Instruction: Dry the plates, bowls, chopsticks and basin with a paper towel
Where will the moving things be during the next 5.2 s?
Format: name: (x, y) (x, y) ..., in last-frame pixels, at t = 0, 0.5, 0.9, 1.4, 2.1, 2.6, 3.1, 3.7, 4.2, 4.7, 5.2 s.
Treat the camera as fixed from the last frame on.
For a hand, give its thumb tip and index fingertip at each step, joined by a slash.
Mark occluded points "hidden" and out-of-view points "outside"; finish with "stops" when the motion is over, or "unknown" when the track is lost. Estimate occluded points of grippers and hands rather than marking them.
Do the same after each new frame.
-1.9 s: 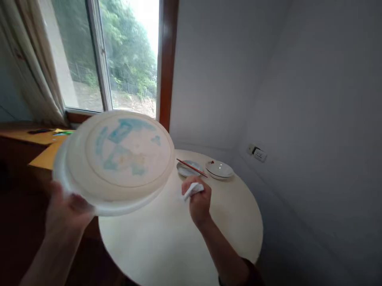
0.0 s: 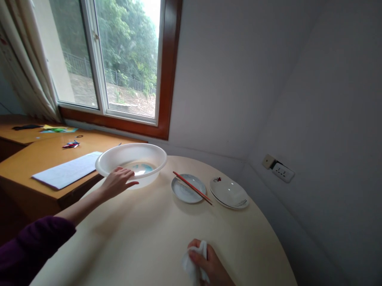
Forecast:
white paper towel: (196, 260) (211, 232) (163, 222) (159, 218) (160, 228) (160, 229) (160, 228) (158, 231) stops
left hand: (139, 182)/(134, 180) (164, 217)/(170, 232) (168, 212)/(176, 214) (161, 207)/(173, 210) (164, 210)/(174, 210) (165, 213)/(172, 207) (165, 213)/(175, 211) (165, 212)/(174, 209) (164, 211)/(172, 208) (164, 211)/(173, 208) (165, 211)/(175, 210)
right hand: (191, 251)/(191, 251) (209, 222)/(207, 232) (163, 236)/(159, 213) (159, 245)/(152, 218) (170, 219)/(170, 216) (170, 220)/(171, 218) (170, 220)/(171, 211) (173, 224)/(168, 221) (171, 221)/(167, 215) (168, 224)/(166, 222) (172, 222)/(169, 223)

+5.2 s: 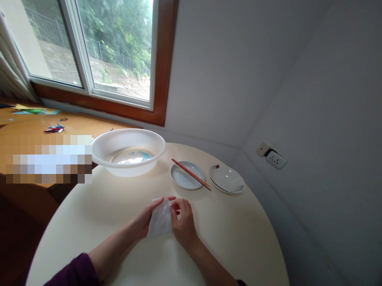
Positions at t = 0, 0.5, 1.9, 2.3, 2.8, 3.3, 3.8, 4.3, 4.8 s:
white paper towel: (160, 218) (161, 216) (164, 208) (164, 215) (165, 220) (166, 221) (167, 221) (166, 206) (165, 203)
left hand: (166, 198)/(176, 196) (165, 196)/(176, 196) (163, 198)/(164, 191) (158, 208)/(166, 195) (166, 203)/(171, 204) (168, 209)/(176, 208) (171, 210)/(174, 210) (162, 197)/(165, 193) (161, 195)/(162, 186)
right hand: (174, 207)/(171, 209) (176, 206)/(172, 206) (177, 212)/(175, 213) (180, 209)/(179, 212) (177, 208)/(176, 210) (177, 206)/(177, 208) (176, 205)/(176, 206) (174, 205)/(179, 200) (173, 205)/(181, 195)

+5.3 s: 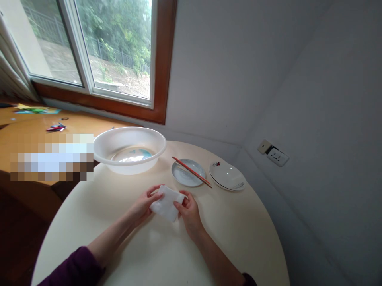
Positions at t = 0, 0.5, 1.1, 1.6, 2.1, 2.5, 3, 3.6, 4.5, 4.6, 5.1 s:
white paper towel: (168, 203) (170, 205) (189, 210) (173, 224) (152, 228) stops
pair of red-brown chopsticks: (192, 172) (192, 172) (192, 172) (192, 172) (188, 169) (188, 168) (188, 168) (210, 191) (230, 203) stops
left hand: (164, 193)/(164, 186) (166, 196)/(165, 195) (161, 191)/(158, 192) (159, 190)/(156, 190) (153, 184)/(150, 187) stops
right hand: (174, 201)/(180, 193) (179, 196)/(178, 197) (193, 201)/(191, 201) (173, 213)/(171, 213) (189, 172)/(188, 167) (189, 173)/(188, 169) (188, 173)/(187, 171) (218, 197)/(213, 199) (234, 207)/(227, 202) (234, 207)/(228, 202) (233, 210)/(230, 204)

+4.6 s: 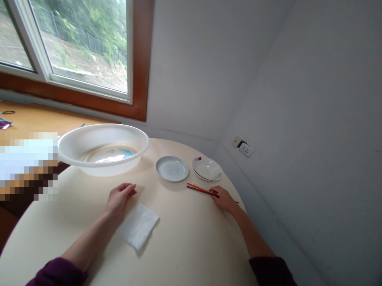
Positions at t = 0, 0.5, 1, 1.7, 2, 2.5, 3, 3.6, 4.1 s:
white paper towel: (139, 226) (139, 226) (139, 226) (132, 228) (152, 219) (182, 197) (181, 196) (178, 183) (152, 181)
pale blue patterned plate: (173, 169) (173, 169) (173, 169) (173, 169) (173, 169) (173, 169) (163, 180) (156, 193) (155, 193)
left hand: (137, 185)/(135, 186) (137, 185)/(134, 186) (137, 185)/(134, 186) (136, 184)/(133, 187) (137, 185)/(133, 188) (164, 171)/(159, 172) (149, 187)/(148, 185) (139, 198)/(140, 195) (141, 194)/(143, 191)
right hand: (214, 196)/(209, 192) (213, 198)/(210, 194) (213, 198)/(212, 199) (130, 253)/(128, 219) (155, 220)/(149, 217) (185, 193)/(183, 197) (183, 196)/(180, 198) (179, 184)/(174, 179) (155, 189)/(147, 181)

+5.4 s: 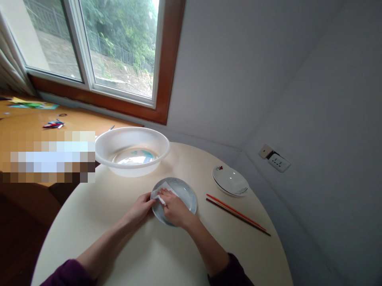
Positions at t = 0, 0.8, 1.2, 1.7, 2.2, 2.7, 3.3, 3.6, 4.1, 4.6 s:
white paper towel: (163, 193) (193, 206) (196, 211) (182, 212) (179, 209) (183, 204) (180, 203) (179, 202) (177, 204) (181, 202)
pale blue patterned plate: (174, 202) (173, 204) (172, 205) (169, 200) (168, 195) (174, 192) (168, 196) (168, 191) (166, 193) (167, 198)
left hand: (160, 201)/(163, 198) (160, 203)/(162, 198) (158, 204)/(161, 195) (156, 194)/(153, 185) (157, 208)/(153, 181) (168, 211)/(154, 179) (156, 211)/(157, 187) (159, 200)/(146, 178) (158, 200)/(153, 192) (154, 189)/(149, 180)
right hand: (162, 203)/(154, 194) (194, 221)/(185, 210) (194, 208)/(193, 201) (185, 203)/(184, 205) (182, 200)/(181, 204) (186, 197)/(185, 203) (185, 195)/(185, 201) (184, 196)/(181, 203) (182, 195)/(182, 204) (188, 195)/(187, 205)

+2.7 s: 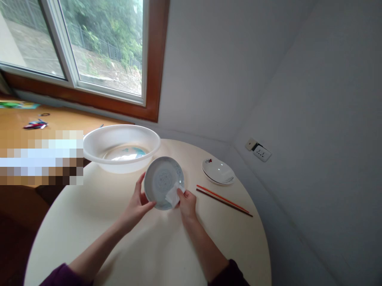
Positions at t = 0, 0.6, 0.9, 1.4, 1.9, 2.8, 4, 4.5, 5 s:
white paper towel: (174, 195) (172, 194) (170, 193) (168, 195) (172, 193) (184, 185) (142, 240) (158, 240) (174, 240)
pale blue patterned plate: (164, 183) (159, 187) (159, 182) (156, 184) (157, 188) (160, 205) (148, 202) (158, 219) (160, 210)
left hand: (159, 200)/(146, 173) (148, 201)/(149, 180) (151, 191)/(138, 172) (150, 192)/(145, 185) (145, 181)/(141, 174) (158, 192)/(157, 191) (145, 181)/(143, 187) (156, 189)/(155, 195) (151, 186)/(150, 189)
right hand: (177, 188)/(176, 194) (176, 186)/(176, 192) (175, 187)/(173, 194) (173, 186)/(174, 195) (178, 186)/(178, 195) (178, 171)/(166, 170) (149, 206)/(142, 204) unknown

